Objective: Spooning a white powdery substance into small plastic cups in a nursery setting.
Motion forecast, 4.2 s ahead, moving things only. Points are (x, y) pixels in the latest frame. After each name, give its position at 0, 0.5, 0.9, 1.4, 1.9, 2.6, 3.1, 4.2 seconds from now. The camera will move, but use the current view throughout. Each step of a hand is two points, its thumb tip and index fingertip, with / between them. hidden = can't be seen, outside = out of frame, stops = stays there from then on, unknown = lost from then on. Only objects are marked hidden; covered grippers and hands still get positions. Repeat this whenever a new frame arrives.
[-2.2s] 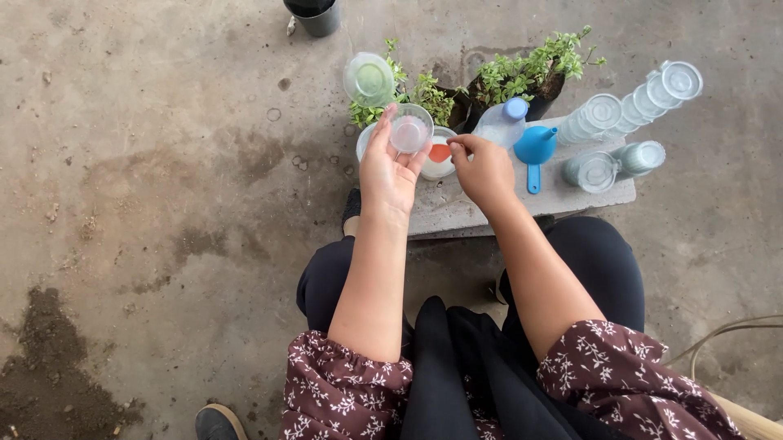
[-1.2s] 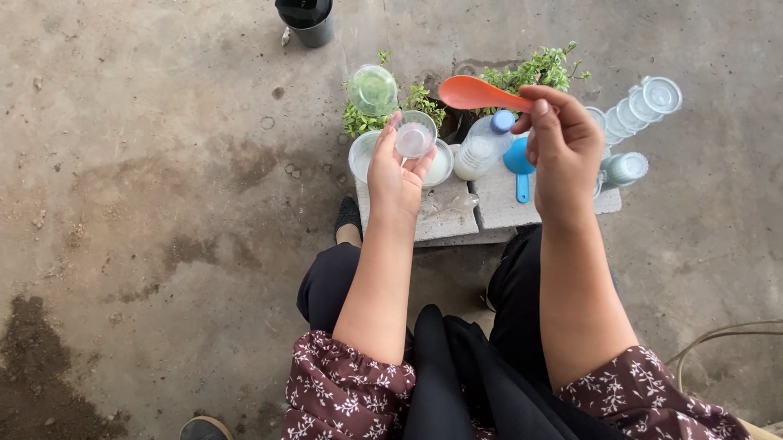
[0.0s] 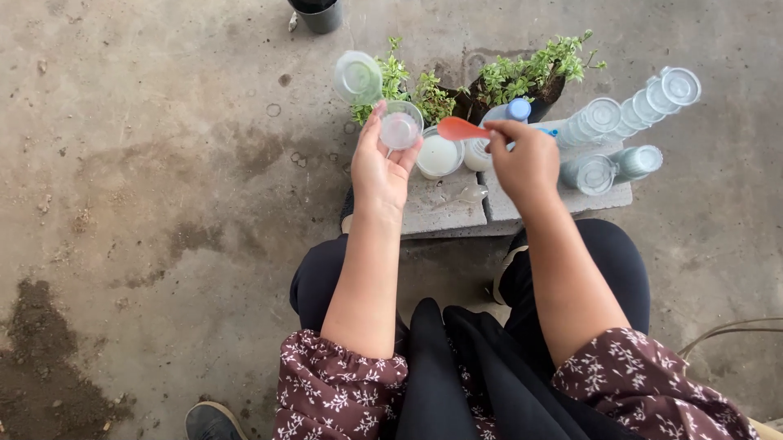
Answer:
orange plastic spoon: (469, 131) (454, 153) (465, 140) (501, 90) (485, 84) (475, 97) (469, 137) (470, 101)
small clear plastic cup with hinged lid: (399, 126) (393, 126) (401, 126) (430, 124) (437, 121) (432, 123) (413, 124) (428, 125)
left hand: (374, 120)/(378, 105) (368, 120)/(372, 105) (375, 118)/(379, 104) (406, 115)/(410, 102) (414, 116)/(418, 98) (408, 116)/(411, 101) (387, 118)/(394, 103) (404, 112)/(409, 102)
right hand: (496, 136)/(484, 129) (473, 150)/(464, 148) (499, 142)/(482, 138) (557, 94)/(537, 82) (536, 96)/(523, 86) (519, 115)/(509, 103) (488, 132)/(477, 130) (509, 113)/(498, 101)

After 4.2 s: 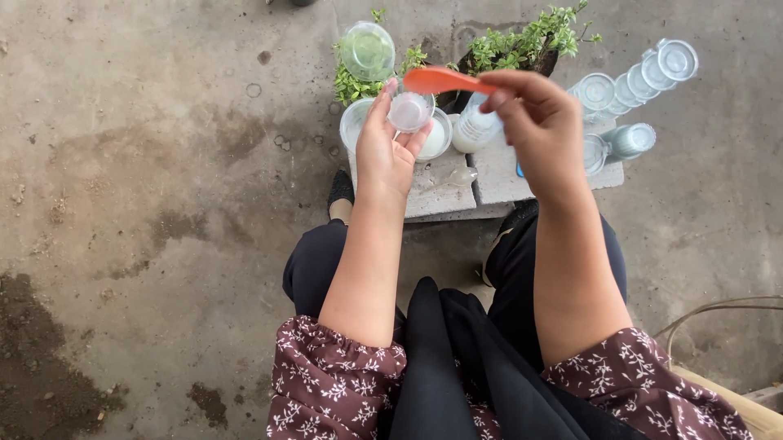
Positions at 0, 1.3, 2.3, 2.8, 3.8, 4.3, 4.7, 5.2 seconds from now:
orange plastic spoon: (453, 81) (432, 138) (445, 81) (448, 84) (452, 111) (451, 84) (446, 83) (449, 78)
small clear plastic cup with hinged lid: (410, 106) (384, 106) (406, 108) (404, 107) (387, 105) (407, 108) stops
left hand: (384, 93)/(390, 82) (355, 97)/(364, 82) (381, 95)/(387, 82) (379, 92)/(386, 81) (361, 95)/(369, 81) (382, 94)/(387, 83) stops
right hand: (494, 93)/(482, 80) (446, 131)/(436, 128) (492, 91)/(480, 79) (492, 94)/(479, 83) (488, 100)/(473, 99) (495, 88)/(482, 76) (491, 92)/(478, 84) (504, 91)/(488, 80)

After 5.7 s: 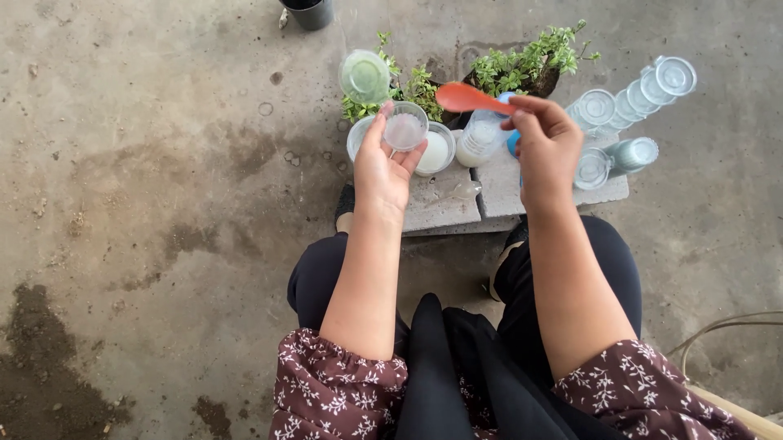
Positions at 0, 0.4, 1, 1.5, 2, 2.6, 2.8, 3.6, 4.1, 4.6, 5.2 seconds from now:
orange plastic spoon: (475, 99) (442, 153) (494, 94) (467, 98) (461, 92) (480, 120) (451, 145) (484, 106) (460, 102) (480, 87) (477, 97)
small clear plastic cup with hinged lid: (405, 127) (403, 127) (415, 123) (424, 120) (414, 123) (406, 114) (406, 116) (402, 127) (421, 122) (413, 116) (416, 119)
left hand: (379, 116)/(387, 105) (377, 115)/(386, 105) (390, 114)/(398, 101) (400, 107)/(406, 96) (390, 111)/(396, 100) (378, 107)/(387, 90) (379, 107)/(388, 91) (380, 120)/(386, 104) (397, 111)/(404, 96) (390, 109)/(395, 93) (394, 115)/(394, 104)
right hand: (519, 115)/(509, 100) (454, 150)/(448, 146) (551, 95)/(533, 88) (518, 103)/(506, 93) (506, 103)/(496, 92) (524, 115)/(509, 110) (475, 142)/(463, 138) (535, 110)/(515, 102) (511, 110)/(499, 101) (528, 101)/(515, 88) (527, 92)/(524, 97)

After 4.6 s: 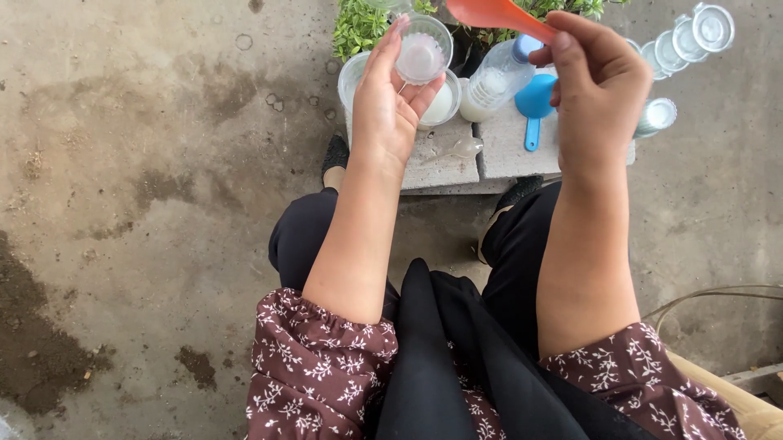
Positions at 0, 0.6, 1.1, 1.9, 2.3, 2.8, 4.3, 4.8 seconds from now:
orange plastic spoon: (507, 15) (508, 23) (484, 53) (512, 23) (519, 8) (499, 50) (525, 44) (543, 36)
small clear plastic cup with hinged lid: (421, 50) (424, 54) (442, 64) (450, 69) (438, 65) (460, 65) (475, 65) (477, 67)
left hand: (394, 40)/(400, 20) (399, 47)/(398, 34) (423, 59)/(420, 44) (431, 60)/(430, 48) (418, 59)/(416, 44) (440, 54)/(439, 43) (458, 57)/(454, 45) (462, 58)/(457, 45)
right hand: (562, 36)/(548, 19) (574, 18)/(563, 28) (537, 10)/(535, 44) outside/(557, 23) outside/(575, 15) (526, 15)/(536, 53) outside/(567, 48) outside/(592, 45)

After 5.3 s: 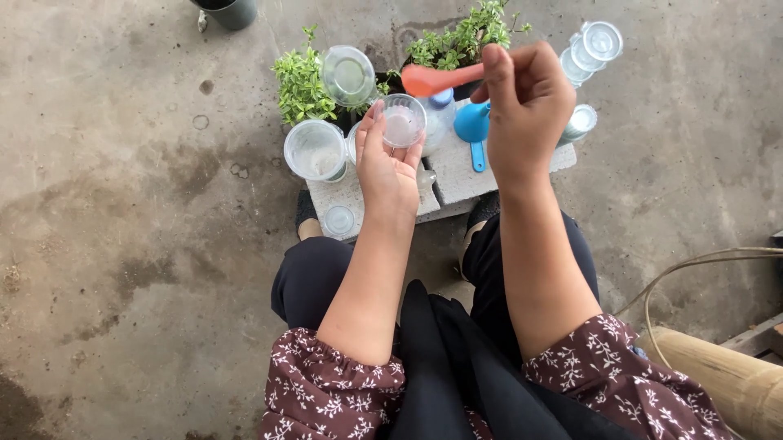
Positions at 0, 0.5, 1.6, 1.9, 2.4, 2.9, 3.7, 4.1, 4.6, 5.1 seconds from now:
orange plastic spoon: (443, 79) (424, 110) (453, 101) (403, 135) (390, 149) (413, 115) (497, 104) (511, 102) (521, 100) (507, 88)
small clear plastic cup with hinged lid: (400, 121) (403, 121) (376, 118) (345, 117) (327, 120) (327, 123) (428, 124) (440, 124) (445, 121) (437, 120)
left hand: (381, 117)/(376, 107) (385, 117)/(381, 106) (354, 117)/(352, 104) (319, 113)/(318, 101) (299, 118)/(299, 104) (300, 119)/(300, 106) (407, 119)/(411, 100) (417, 117)/(422, 98) (426, 111)/(432, 98) (416, 113)/(423, 98)
right hand: (491, 49)/(493, 76) (427, 76)/(456, 106) (498, 73)/(501, 99) (425, 134)/(431, 132) (401, 148)/(409, 147) (446, 120)/(450, 120) (535, 109)/(535, 98) (552, 108)/(556, 89) (559, 107)/(558, 105) (544, 107)/(547, 101)

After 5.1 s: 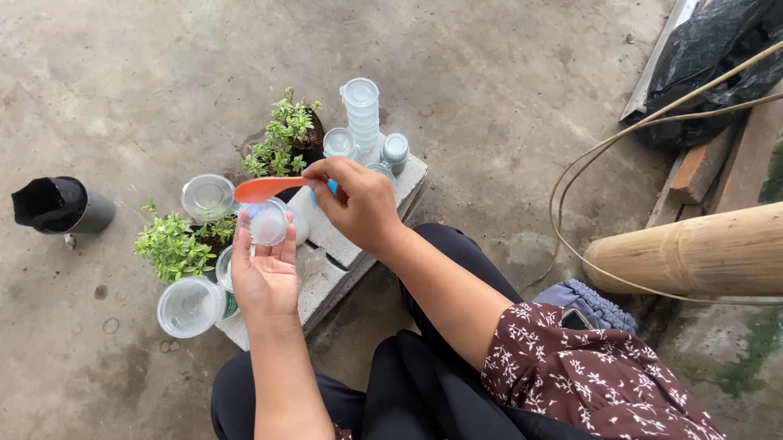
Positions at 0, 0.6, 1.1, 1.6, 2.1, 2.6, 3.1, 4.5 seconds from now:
orange plastic spoon: (272, 186) (249, 220) (239, 220) (256, 266) (223, 236) (173, 263) (244, 241) hidden
small clear plastic cup with hinged lid: (267, 222) (247, 240) (205, 269) (173, 294) (177, 294) (193, 280) (173, 293) (204, 286)
left hand: (242, 229)/(245, 213) (221, 247)/(225, 232) (180, 281)/(181, 263) (148, 306)/(145, 290) (151, 309)/(147, 293) (164, 294)/(164, 275) (147, 310)/(145, 290) (165, 290)/(190, 266)
right hand: (314, 179)/(308, 176) (286, 200)/(280, 203) (268, 211)/(263, 205) (264, 255)/(266, 252) (256, 220)/(251, 217) (211, 239)/(200, 247) (255, 230)/(245, 228) (197, 279)/(191, 270)

